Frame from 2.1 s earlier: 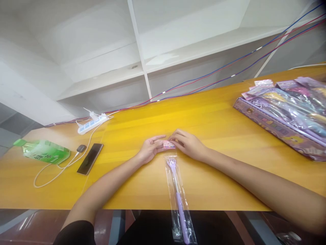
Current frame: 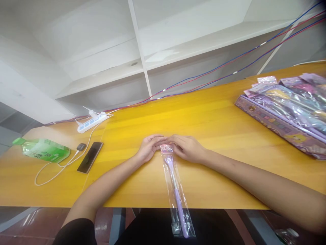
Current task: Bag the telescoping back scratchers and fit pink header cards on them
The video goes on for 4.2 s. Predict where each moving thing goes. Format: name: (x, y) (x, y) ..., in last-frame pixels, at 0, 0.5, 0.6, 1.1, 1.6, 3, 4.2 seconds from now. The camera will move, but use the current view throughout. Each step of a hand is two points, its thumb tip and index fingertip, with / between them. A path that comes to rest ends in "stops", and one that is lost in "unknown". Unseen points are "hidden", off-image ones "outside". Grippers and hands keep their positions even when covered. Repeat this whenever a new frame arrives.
bagged purple back scratcher with pink header card: (176, 189) (176, 188) (176, 187) (176, 182) (173, 178) (162, 174) (169, 181)
left hand: (162, 138)/(163, 136) (161, 137)/(162, 136) (161, 138)/(162, 136) (164, 140)/(166, 138) (168, 143)/(169, 144) (165, 141)/(165, 141) (168, 150)/(173, 144)
right hand: (173, 146)/(164, 143) (174, 145)/(167, 143) (173, 142)/(168, 138) (170, 135)/(175, 139) (171, 137)/(167, 139) (170, 146)/(172, 149) (167, 146)/(177, 147)

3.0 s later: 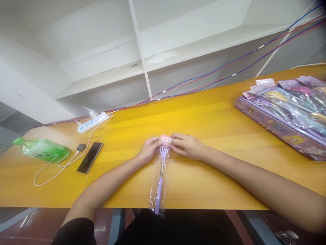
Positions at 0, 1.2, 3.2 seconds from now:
bagged purple back scratcher with pink header card: (161, 174) (169, 181) (301, 92)
left hand: (165, 141)/(165, 142) (168, 151)/(173, 145) (156, 134)/(159, 138)
right hand: (170, 146)/(171, 149) (167, 147)/(176, 148) (314, 93)/(315, 89)

